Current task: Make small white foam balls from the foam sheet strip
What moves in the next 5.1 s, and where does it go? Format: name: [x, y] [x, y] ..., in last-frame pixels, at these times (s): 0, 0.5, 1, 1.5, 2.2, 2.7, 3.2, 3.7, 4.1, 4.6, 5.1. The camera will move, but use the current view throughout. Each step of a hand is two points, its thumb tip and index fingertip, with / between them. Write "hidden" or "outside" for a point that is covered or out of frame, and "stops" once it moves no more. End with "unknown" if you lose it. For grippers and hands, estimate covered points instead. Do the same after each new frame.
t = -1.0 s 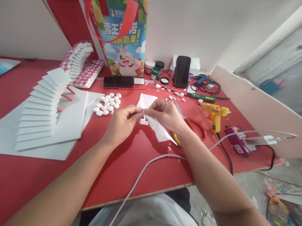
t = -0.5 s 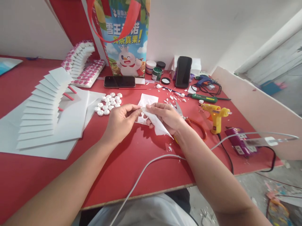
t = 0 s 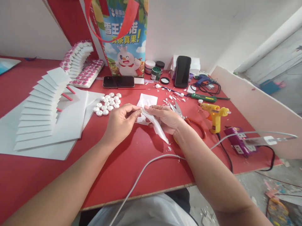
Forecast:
thin white foam strip with balled tip: [155, 124] [154, 124] [151, 127] [153, 126] [156, 127] [157, 122] [149, 114] [155, 120] [154, 125] [154, 125] [146, 114]
right hand: [142, 107]/[147, 112] [143, 112]/[148, 113] [144, 111]/[145, 115] [146, 111]/[147, 115] [147, 104]/[143, 111] [142, 111]/[145, 115] [143, 113]/[147, 114] [153, 96]/[151, 111] [142, 111]/[141, 116] [137, 116]/[146, 119] [140, 112]/[145, 119]

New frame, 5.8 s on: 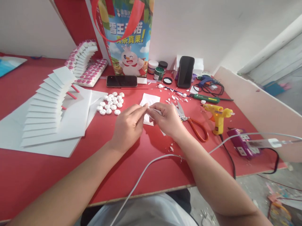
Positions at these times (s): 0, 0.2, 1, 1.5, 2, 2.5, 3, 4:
thin white foam strip with balled tip: [150, 110] [151, 111] [156, 117] [162, 120] [148, 110] [151, 125] [151, 124] [152, 114]
left hand: [145, 112]/[153, 106] [149, 112]/[155, 108] [145, 107]/[150, 107] [146, 108]/[152, 107] [144, 108]/[149, 108] [144, 111]/[153, 105] [147, 111]/[153, 110] [145, 110]/[148, 109]
right hand: [147, 109]/[150, 119] [149, 110]/[151, 119] [156, 93]/[148, 113] [150, 107]/[149, 110] [143, 108]/[149, 111] [149, 108]/[152, 116] [149, 111]/[150, 116] [148, 108]/[151, 112]

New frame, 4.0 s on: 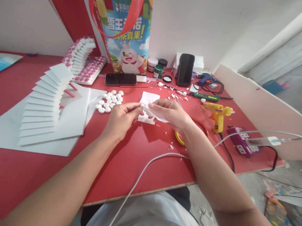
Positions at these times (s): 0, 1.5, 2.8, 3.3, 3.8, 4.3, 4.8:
thin white foam strip with balled tip: [152, 112] [151, 121] [148, 122] [152, 121] [153, 123] [150, 122] [159, 119]
right hand: [148, 106]/[151, 110] [144, 111]/[151, 116] [145, 109]/[151, 117] [149, 108]/[150, 114] [149, 111]/[153, 117] [147, 105]/[153, 113] [156, 94]/[145, 108]

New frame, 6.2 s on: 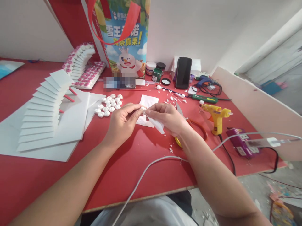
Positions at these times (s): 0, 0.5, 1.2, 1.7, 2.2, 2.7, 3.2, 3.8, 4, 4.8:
thin white foam strip with balled tip: [154, 122] [149, 123] [152, 122] [154, 118] [147, 111] [145, 111] [152, 119] [149, 113] [144, 109] [144, 108]
right hand: [143, 110]/[148, 115] [143, 110]/[147, 117] [145, 113]/[148, 118] [146, 104]/[148, 113] [145, 113]/[147, 119] [146, 112]/[148, 118] [162, 92]/[154, 110] [145, 105]/[145, 116] [145, 110]/[149, 114] [146, 113]/[148, 120]

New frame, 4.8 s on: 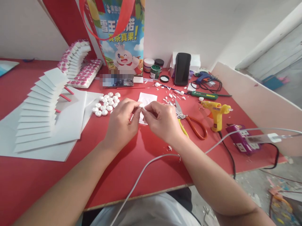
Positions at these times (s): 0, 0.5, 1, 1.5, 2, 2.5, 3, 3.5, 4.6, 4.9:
right hand: [144, 111]/[146, 117] [143, 110]/[145, 117] [140, 116]/[146, 107] [139, 107]/[148, 117] [141, 106]/[143, 117] [143, 109]/[145, 117] [151, 94]/[142, 106] [146, 107]/[143, 111] [143, 109]/[142, 117] [144, 108]/[144, 116]

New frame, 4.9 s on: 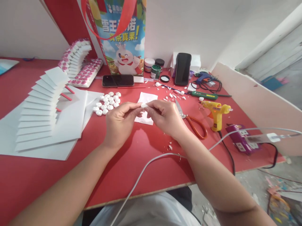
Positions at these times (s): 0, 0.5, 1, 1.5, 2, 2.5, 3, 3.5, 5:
thin white foam strip with balled tip: [144, 106] [140, 104] [127, 108] [144, 109] [143, 109] [142, 111] [143, 113] [145, 114] [145, 111]
left hand: [143, 107]/[144, 105] [143, 105]/[143, 104] [140, 109]/[136, 114] [145, 110]/[147, 109] [148, 109]/[144, 108] [146, 111]/[148, 110] [147, 115]/[146, 114] [151, 116]/[151, 113] [146, 109]/[145, 111]
right hand: [145, 107]/[145, 115] [141, 103]/[143, 113] [158, 85]/[150, 106] [139, 110]/[149, 111] [148, 111]/[149, 116] [148, 113]/[147, 118] [151, 115]/[148, 118] [148, 114]/[150, 120] unknown

